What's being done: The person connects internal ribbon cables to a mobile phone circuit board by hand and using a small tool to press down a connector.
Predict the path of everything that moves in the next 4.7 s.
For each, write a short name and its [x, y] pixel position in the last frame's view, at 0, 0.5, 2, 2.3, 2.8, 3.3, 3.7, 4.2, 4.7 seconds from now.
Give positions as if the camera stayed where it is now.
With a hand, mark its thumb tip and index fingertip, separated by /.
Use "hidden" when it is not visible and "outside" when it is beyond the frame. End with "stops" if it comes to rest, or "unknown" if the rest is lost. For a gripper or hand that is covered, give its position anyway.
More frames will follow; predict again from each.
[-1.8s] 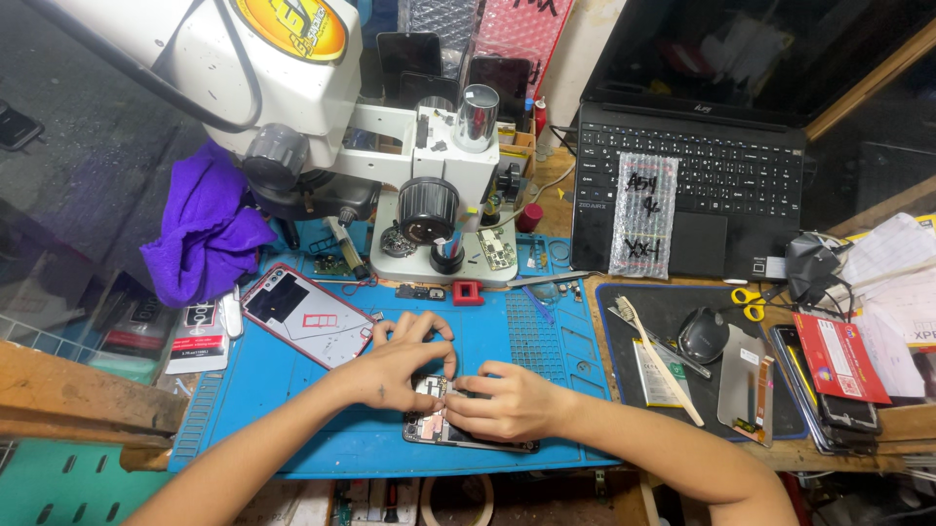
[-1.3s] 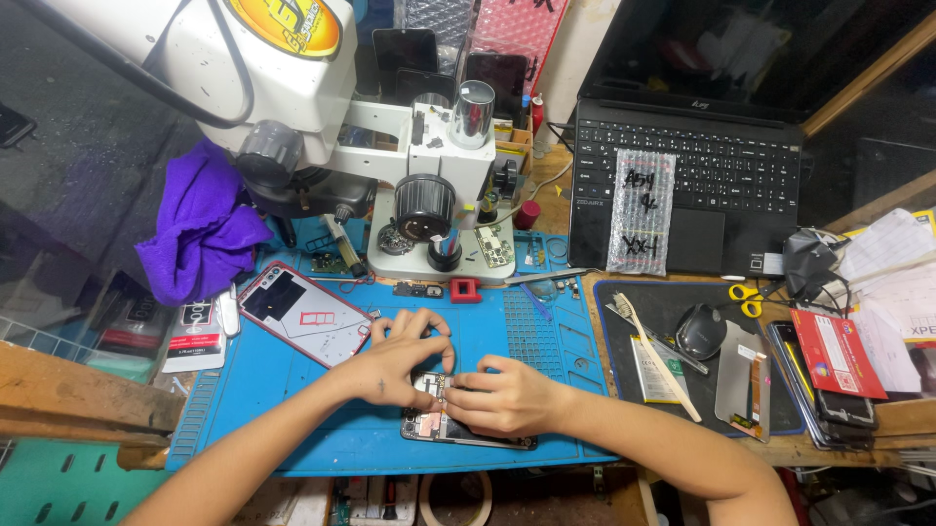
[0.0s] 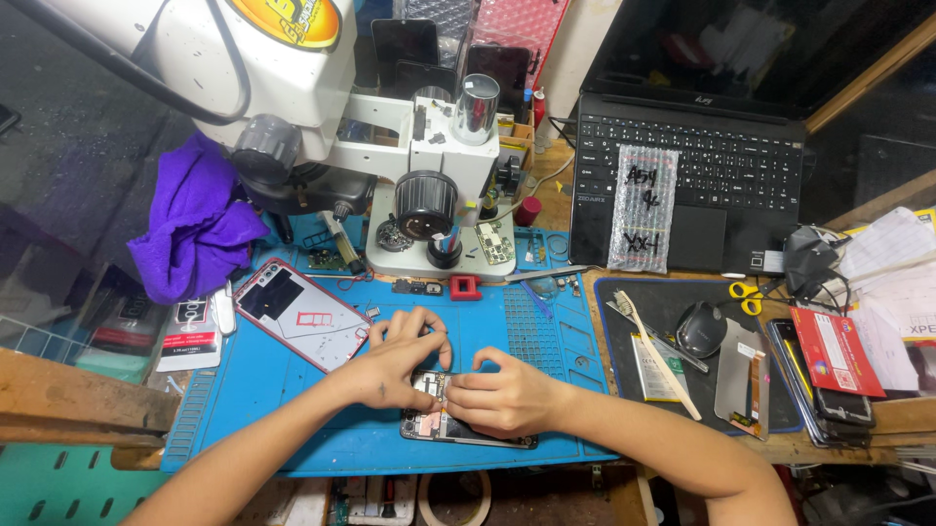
left hand: [429, 413]/[440, 366] [429, 410]/[441, 367] [432, 409]/[446, 361] [431, 408]/[445, 360] [428, 410]/[444, 363] [429, 408]/[443, 361] [428, 408]/[443, 360] [435, 407]/[446, 356] [405, 322]/[400, 300]
right hand: [461, 414]/[449, 404] [462, 413]/[445, 405] [468, 413]/[446, 409] [465, 412]/[446, 405] [465, 416]/[442, 411] [464, 416]/[443, 410] [462, 417]/[442, 411] [513, 320]/[501, 314] [520, 454]/[507, 353]

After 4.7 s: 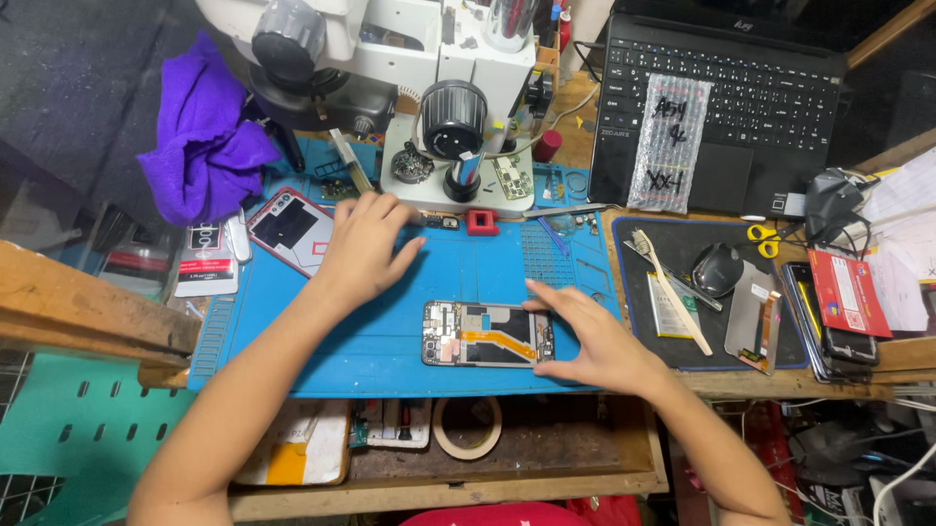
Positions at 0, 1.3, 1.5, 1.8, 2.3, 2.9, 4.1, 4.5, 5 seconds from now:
opened phone chassis with orange ribbon cable: [488, 335] [483, 354] stops
small black speaker module: [439, 221] [438, 222] [435, 227] [442, 246] [481, 301] [544, 304] [564, 304] stops
left hand: [420, 244]/[415, 221] [420, 240]/[415, 225] [410, 235]/[415, 222] [420, 252]/[429, 235] [456, 302]/[466, 298] [487, 342]/[490, 333] [357, 262]/[355, 256] [368, 260]/[368, 243] [497, 334]/[504, 321]
right hand: [536, 375]/[527, 276] [526, 305]/[529, 296] [541, 272]/[547, 268] [531, 271]/[531, 255] [496, 319]/[495, 281] [564, 304]/[551, 280] [574, 294]/[564, 279] [577, 306]/[566, 292] [543, 347]/[549, 324]

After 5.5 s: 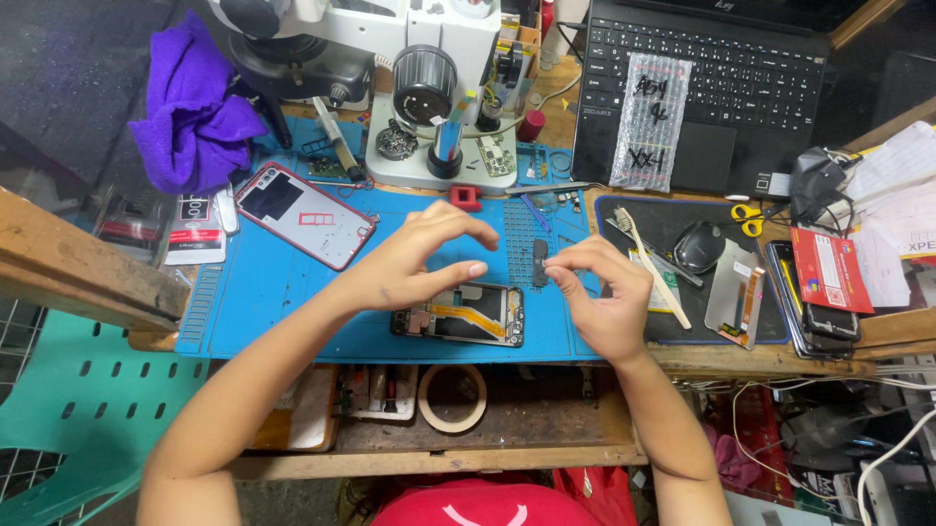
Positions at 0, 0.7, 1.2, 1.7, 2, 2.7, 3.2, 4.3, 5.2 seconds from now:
thin antenna cable: [524, 263] [497, 272] [484, 276] [486, 287] [499, 286] [542, 298] [492, 297] [453, 279] [442, 276]
left hand: [478, 276]/[491, 247] [451, 291]/[454, 269] [449, 289]/[450, 268] [483, 285]/[474, 266] [493, 286]/[484, 250] [431, 284]/[433, 258] [448, 305]/[456, 272] [440, 288]/[440, 271] [401, 300]/[412, 275]
right hand: [547, 268]/[553, 263] [543, 267]/[547, 267] [526, 278]/[529, 257] [489, 312]/[492, 294] [497, 301]/[496, 291] [544, 313]/[540, 318] [529, 320]/[525, 327] [466, 289]/[461, 274] [465, 286]/[459, 274]

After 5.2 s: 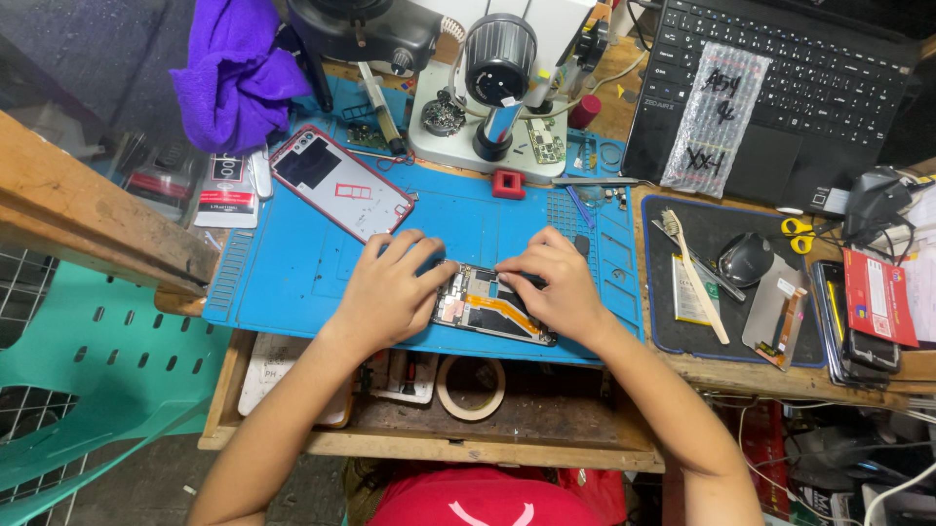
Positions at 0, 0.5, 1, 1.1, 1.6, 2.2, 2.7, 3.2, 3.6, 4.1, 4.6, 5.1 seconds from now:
left hand: [436, 288]/[451, 264] [439, 286]/[454, 262] [441, 288]/[454, 264] [440, 287]/[453, 264] [440, 288]/[455, 263] [444, 289]/[457, 264] [443, 288]/[455, 265] [440, 287]/[449, 266] [436, 296]/[437, 278] [436, 300]/[431, 287] [435, 288]/[457, 265] [435, 288]/[457, 266]

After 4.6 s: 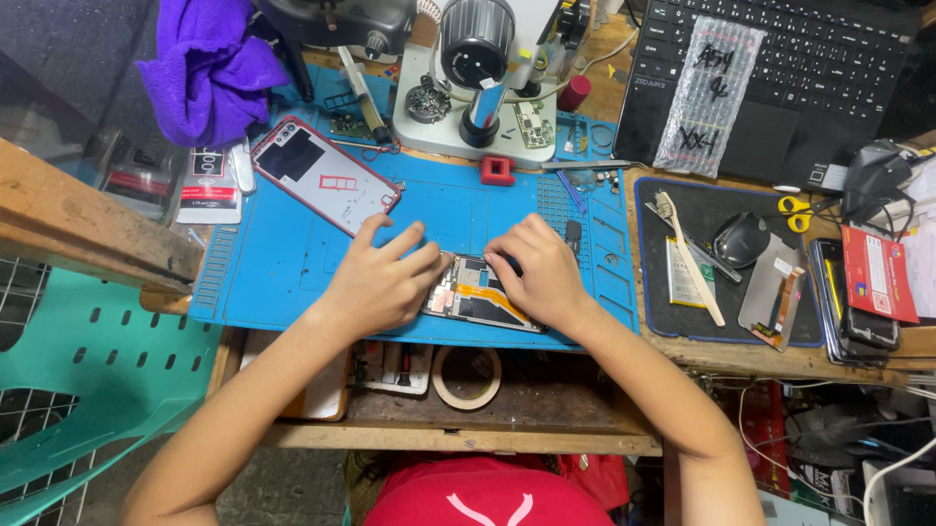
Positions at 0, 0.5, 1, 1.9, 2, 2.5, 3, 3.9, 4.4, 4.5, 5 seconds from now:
right hand: [489, 257]/[493, 254] [490, 258]/[493, 255] [490, 258]/[493, 255] [489, 258]/[493, 255] [489, 258]/[493, 255] [490, 258]/[494, 255] [489, 257]/[492, 254] [491, 265]/[462, 256] [485, 273]/[457, 256] [485, 268]/[457, 256] [499, 271]/[488, 258]

